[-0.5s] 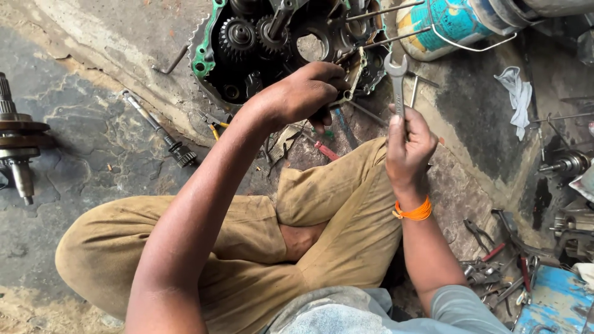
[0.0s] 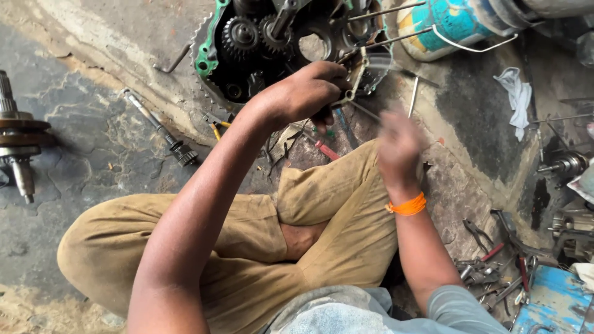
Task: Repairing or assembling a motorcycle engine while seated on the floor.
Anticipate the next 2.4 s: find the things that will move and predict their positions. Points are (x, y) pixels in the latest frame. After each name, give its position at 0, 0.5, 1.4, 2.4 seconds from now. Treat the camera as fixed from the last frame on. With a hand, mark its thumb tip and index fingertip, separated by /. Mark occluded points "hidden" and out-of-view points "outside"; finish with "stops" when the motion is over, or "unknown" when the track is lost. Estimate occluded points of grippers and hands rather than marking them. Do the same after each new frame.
silver open-end wrench: (392, 93) (391, 90) (383, 84) (391, 83)
right hand: (400, 117)/(397, 110) (393, 109)/(390, 103) (394, 103)/(394, 93) (390, 105)/(386, 98)

